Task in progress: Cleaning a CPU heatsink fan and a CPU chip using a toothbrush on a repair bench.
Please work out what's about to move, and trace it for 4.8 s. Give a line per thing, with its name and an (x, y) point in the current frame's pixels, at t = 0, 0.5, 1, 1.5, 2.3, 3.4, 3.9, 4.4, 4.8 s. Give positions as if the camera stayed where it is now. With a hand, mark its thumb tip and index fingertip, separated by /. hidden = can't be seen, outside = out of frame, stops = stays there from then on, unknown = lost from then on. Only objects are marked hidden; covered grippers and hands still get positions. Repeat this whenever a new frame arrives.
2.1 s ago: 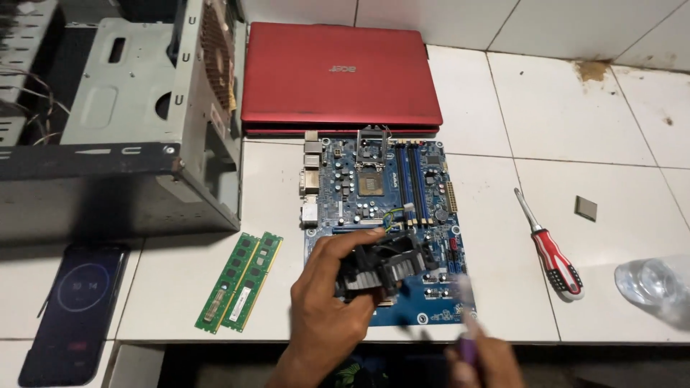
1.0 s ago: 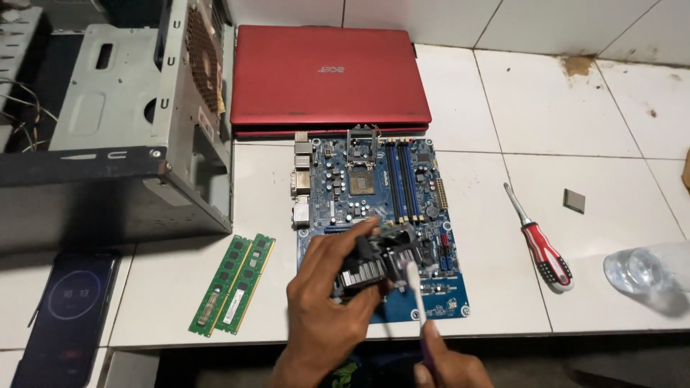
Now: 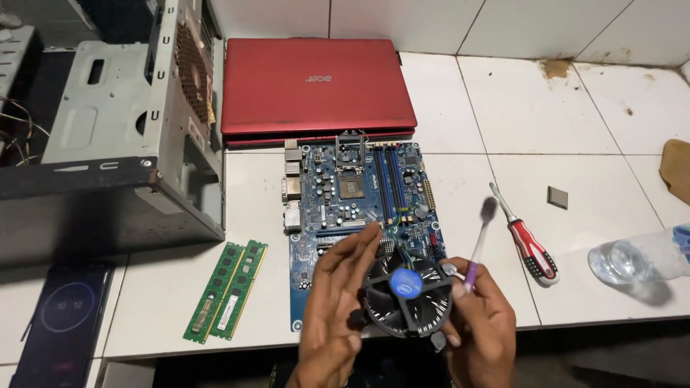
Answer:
CPU heatsink fan: (408, 296) (390, 299) (364, 277) (374, 283) stops
purple and white toothbrush: (475, 262) (441, 259) (486, 340) (458, 338) (484, 317) (496, 325) (467, 323) (461, 324) (459, 323)
left hand: (362, 337)/(357, 240) (317, 265)/(369, 220) (307, 254)/(375, 229) (315, 261)/(383, 236) stops
right hand: (462, 289)/(447, 270) (426, 300)/(424, 249) (442, 324)/(449, 281) (423, 338)/(429, 282) (445, 323)/(440, 320) (451, 333)/(442, 325) (423, 333)/(436, 281) (418, 336)/(426, 285) (422, 335)/(422, 298)

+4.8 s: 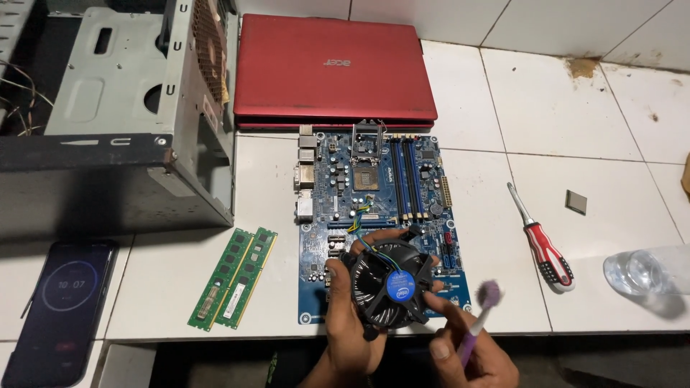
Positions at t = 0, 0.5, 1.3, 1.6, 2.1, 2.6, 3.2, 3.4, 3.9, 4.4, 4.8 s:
CPU heatsink fan: (391, 283) (394, 286) (391, 286) (395, 289) (395, 291) (421, 326) (437, 331) (428, 322) (428, 328) stops
purple and white toothbrush: (473, 329) (474, 326) (492, 336) (469, 326) (466, 324) (488, 307) (489, 300) (487, 306) (471, 289) (480, 288) (476, 317)
left hand: (331, 262)/(401, 236) (334, 264)/(403, 240) (332, 264)/(399, 236) (335, 263)/(403, 240) (335, 264)/(405, 241) (390, 274)/(447, 278) (406, 289)/(455, 283) (410, 280)/(448, 274) (420, 291)/(449, 284) (417, 290)/(442, 282) (414, 280)/(448, 291)
right hand: (434, 338)/(435, 300) (432, 338)/(446, 286) (443, 343)/(454, 295) (425, 335)/(446, 271) (425, 335)/(443, 278) (450, 316)/(454, 313) (466, 305)/(462, 292) (460, 323)/(465, 319) (457, 319)/(462, 321) (455, 321)/(454, 295) (447, 319)/(453, 296)

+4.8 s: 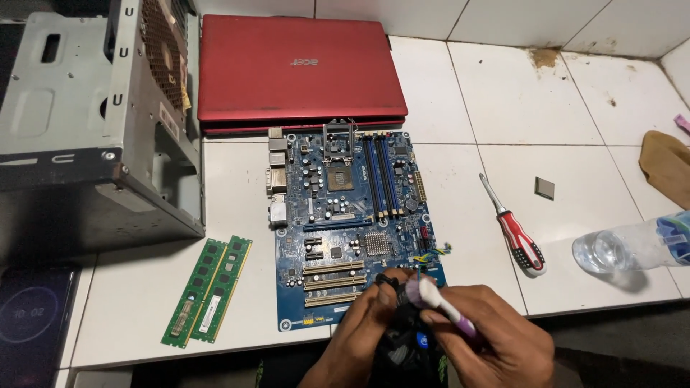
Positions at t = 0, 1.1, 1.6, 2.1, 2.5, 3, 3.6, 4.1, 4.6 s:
purple and white toothbrush: (451, 313) (409, 335) (398, 362) (405, 365) (481, 291) (450, 286) (456, 281) (446, 297) (465, 286)
right hand: (423, 316)/(427, 293) (440, 324)/(434, 317) (441, 332)/(443, 323) (444, 336)/(427, 316) (455, 313)/(453, 299) (427, 320)/(440, 321) (430, 319)/(443, 318) (438, 319)/(438, 325) (429, 322)/(448, 320)

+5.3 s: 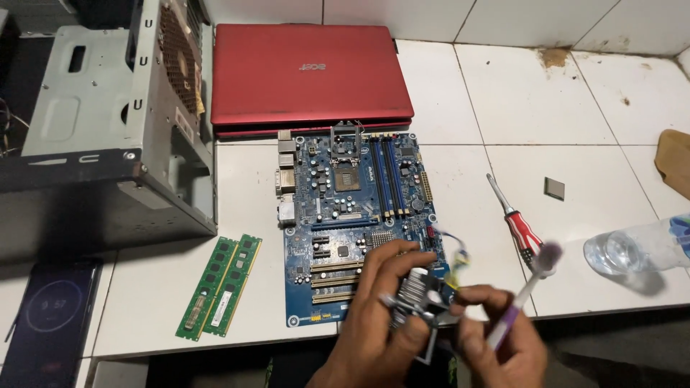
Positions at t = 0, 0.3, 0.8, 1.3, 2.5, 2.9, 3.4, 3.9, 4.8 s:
CPU heatsink fan: (420, 305) (454, 302) (424, 298) (372, 272) (371, 278) (383, 285) (380, 279) (379, 278) (382, 287)
purple and white toothbrush: (519, 302) (499, 322) (486, 267) (420, 293) (404, 310) (414, 291) (410, 306) (399, 312) (407, 316)
left hand: (413, 318)/(433, 256) (464, 331)/(452, 234) (380, 272)/(420, 263) (334, 262)/(369, 216) (341, 256)/(378, 232) (356, 260)/(388, 235) (355, 257)/(386, 233) (345, 247)/(393, 237) (337, 245)/(394, 253)
right hand: (466, 332)/(465, 295) (454, 329)/(455, 270) (452, 295)/(441, 248) (427, 345)/(427, 302) (416, 358)/(412, 314) (424, 344)/(414, 302) (420, 354)/(412, 310) (420, 365)/(401, 324) (426, 361)/(418, 327)

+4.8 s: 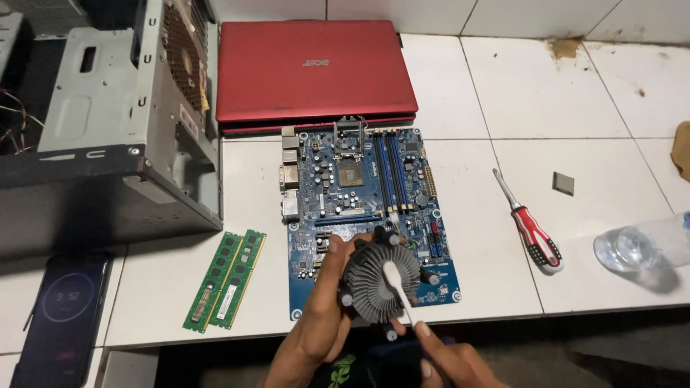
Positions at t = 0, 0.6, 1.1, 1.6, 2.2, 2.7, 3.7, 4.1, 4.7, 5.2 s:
CPU heatsink fan: (383, 280) (378, 278) (381, 279) (378, 278) (379, 272) (391, 282) (390, 275) (390, 283) (386, 268) (352, 245)
purple and white toothbrush: (409, 309) (409, 304) (422, 313) (410, 299) (411, 291) (429, 296) (412, 319) (425, 311) (412, 311) (384, 327)
left hand: (338, 239)/(396, 247) (341, 245)/(381, 235) (355, 310)/(387, 257) (343, 269)/(407, 272) (345, 255)/(405, 262) (362, 256)/(411, 289) (366, 261)/(412, 280) (370, 267)/(410, 292) (358, 256)/(400, 286) (313, 250)/(371, 231)
right hand: (428, 354)/(420, 321) (429, 351)/(416, 317) (435, 358)/(431, 323) (425, 351)/(416, 314) (423, 341)/(419, 301) (433, 349)/(434, 313) (429, 370)/(420, 337) (439, 365)/(429, 330) (424, 353)/(416, 325) (402, 374)/(396, 335)

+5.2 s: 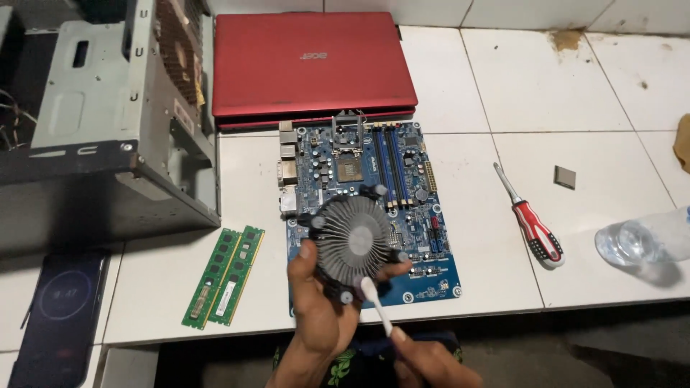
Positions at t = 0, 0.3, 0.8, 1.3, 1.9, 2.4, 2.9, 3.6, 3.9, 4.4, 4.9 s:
CPU heatsink fan: (353, 239) (338, 240) (337, 240) (331, 245) (333, 243) (330, 240) (342, 235) (344, 238) (348, 238) (352, 238) (354, 238)
purple and white toothbrush: (385, 321) (382, 318) (383, 307) (381, 306) (377, 300) (394, 265) (388, 266) (394, 247) (381, 259) (373, 258) (374, 282)
left hand: (313, 245)/(371, 225) (301, 251)/(364, 208) (294, 256)/(349, 206) (289, 260)/(339, 217) (293, 256)/(343, 219) (294, 251)/(347, 216) (306, 240)/(354, 223) (305, 243)/(353, 217) (308, 244)/(351, 228) (311, 244)/(360, 225) (312, 244)/(352, 237)
right hand: (403, 368)/(397, 329) (383, 366)/(385, 329) (374, 354)/(388, 319) (386, 368)/(388, 311) (388, 348)/(389, 301) (416, 305)/(406, 269) (417, 293)/(403, 272) (424, 283)/(408, 256) (425, 279)/(404, 254) (416, 283)/(389, 257) (419, 307)/(396, 281)

